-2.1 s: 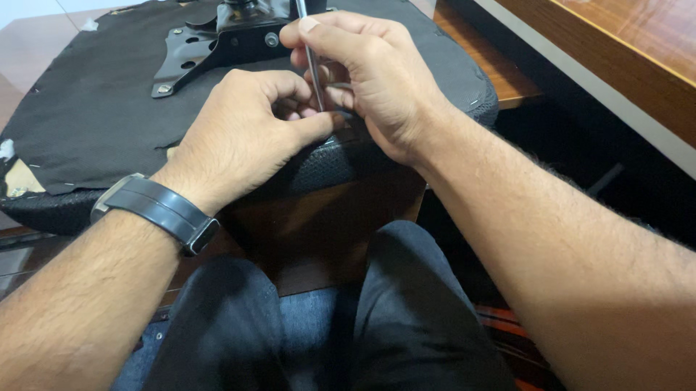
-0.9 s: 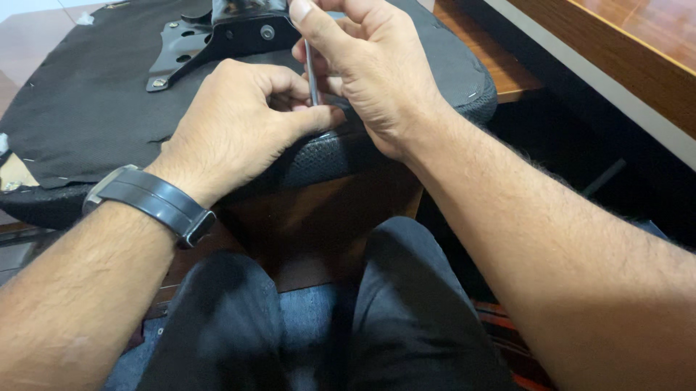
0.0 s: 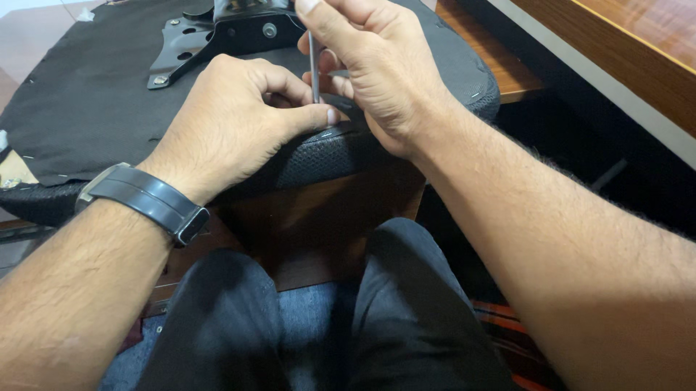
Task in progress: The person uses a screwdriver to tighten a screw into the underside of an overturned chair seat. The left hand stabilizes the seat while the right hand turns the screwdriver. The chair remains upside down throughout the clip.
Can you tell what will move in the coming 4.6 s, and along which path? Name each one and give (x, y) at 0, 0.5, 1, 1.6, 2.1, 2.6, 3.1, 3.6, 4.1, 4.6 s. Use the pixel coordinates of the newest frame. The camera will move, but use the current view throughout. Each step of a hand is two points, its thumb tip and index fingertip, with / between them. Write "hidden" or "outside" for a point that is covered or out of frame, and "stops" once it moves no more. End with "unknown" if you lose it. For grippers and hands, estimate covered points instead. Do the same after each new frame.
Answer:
right hand: (308, 13)/(300, 32) (302, 10)/(302, 32) (300, 16)/(300, 37) (315, 1)/(290, 19) (311, 14)/(291, 24) (290, 23)/(307, 52) (291, 30)/(312, 48) (304, 21)/(285, 38) (306, 25)/(291, 38) (300, 29)/(286, 39)

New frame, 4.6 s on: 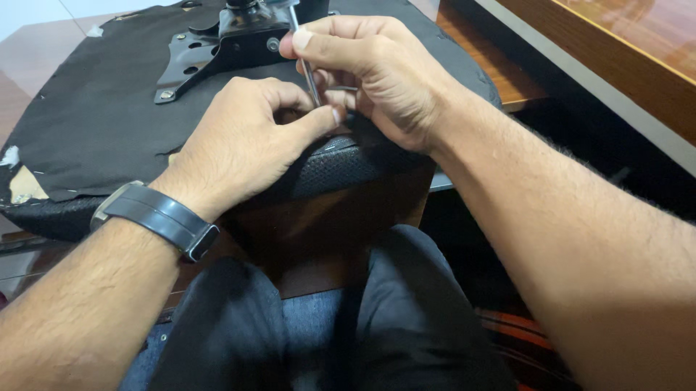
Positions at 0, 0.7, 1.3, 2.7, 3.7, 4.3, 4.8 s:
screwdriver with teal handle: (304, 63) (306, 61) (306, 68) (304, 64) (296, 26) stops
right hand: (300, 44)/(287, 53) (293, 44)/(302, 53) (293, 49)/(305, 66) (298, 46)/(294, 71) (292, 47)/(300, 63) (295, 46)/(308, 50) (296, 46)/(302, 46)

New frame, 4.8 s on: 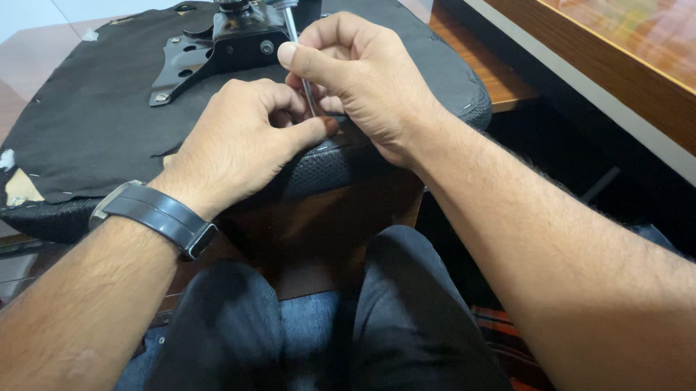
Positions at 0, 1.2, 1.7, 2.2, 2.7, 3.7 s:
screwdriver with teal handle: (291, 30) (284, 26) (265, 29) (265, 27) (242, 32) (249, 39)
left hand: (328, 126)/(305, 135) (321, 121)/(305, 127) (292, 124)/(290, 130) (260, 128)/(262, 126) (258, 129)/(254, 139) (258, 110)/(255, 112)
right hand: (288, 51)/(294, 51) (290, 50)/(286, 53) (273, 52)/(270, 42) (264, 50)/(264, 45) (246, 61)/(224, 69) (237, 76)/(260, 91)

